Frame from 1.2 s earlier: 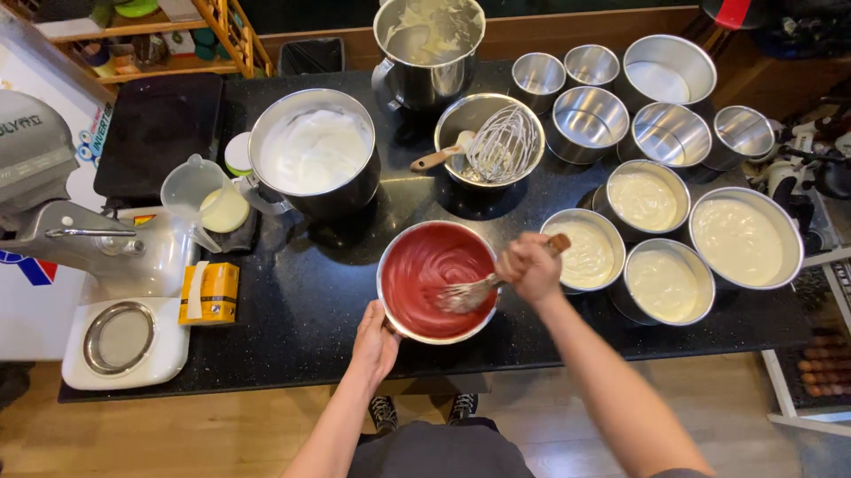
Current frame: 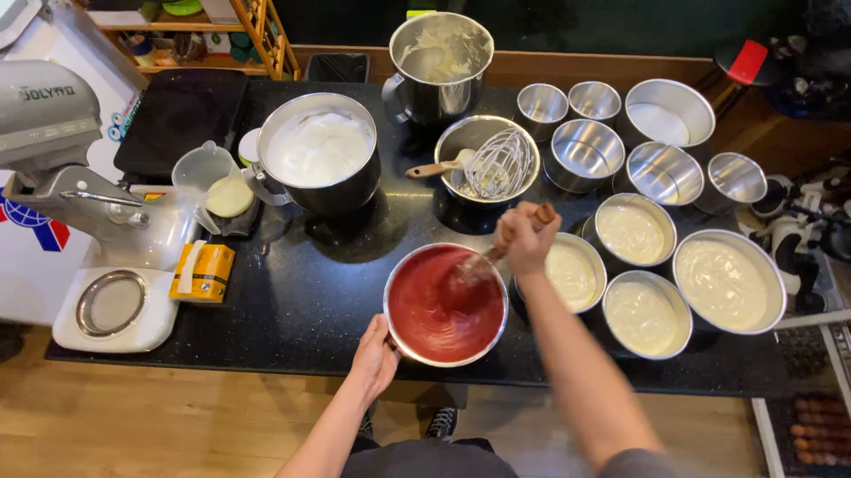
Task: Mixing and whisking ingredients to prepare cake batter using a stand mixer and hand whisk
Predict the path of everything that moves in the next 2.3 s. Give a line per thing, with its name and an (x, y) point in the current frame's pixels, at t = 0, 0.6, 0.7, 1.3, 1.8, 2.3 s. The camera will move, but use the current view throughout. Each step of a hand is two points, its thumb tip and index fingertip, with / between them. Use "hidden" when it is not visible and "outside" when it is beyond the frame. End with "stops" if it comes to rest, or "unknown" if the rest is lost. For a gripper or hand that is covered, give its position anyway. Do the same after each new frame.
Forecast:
metal bowl of red batter: (445, 304) (443, 292) (443, 291) (428, 286) (314, 228) (176, 103)
hand whisk with wooden handle: (495, 254) (498, 248) (508, 247) (529, 274) (438, 188) (389, 80)
left hand: (383, 319)/(390, 325) (383, 306)/(391, 314) (379, 303)/(389, 311) (367, 290)/(372, 308) (229, 244)/(243, 266) (94, 136)/(123, 158)
right hand: (504, 215)/(522, 232) (523, 226)/(546, 234) (572, 214)/(581, 226) (617, 270)/(612, 294) (537, 177)/(525, 201) (497, 80)/(475, 99)

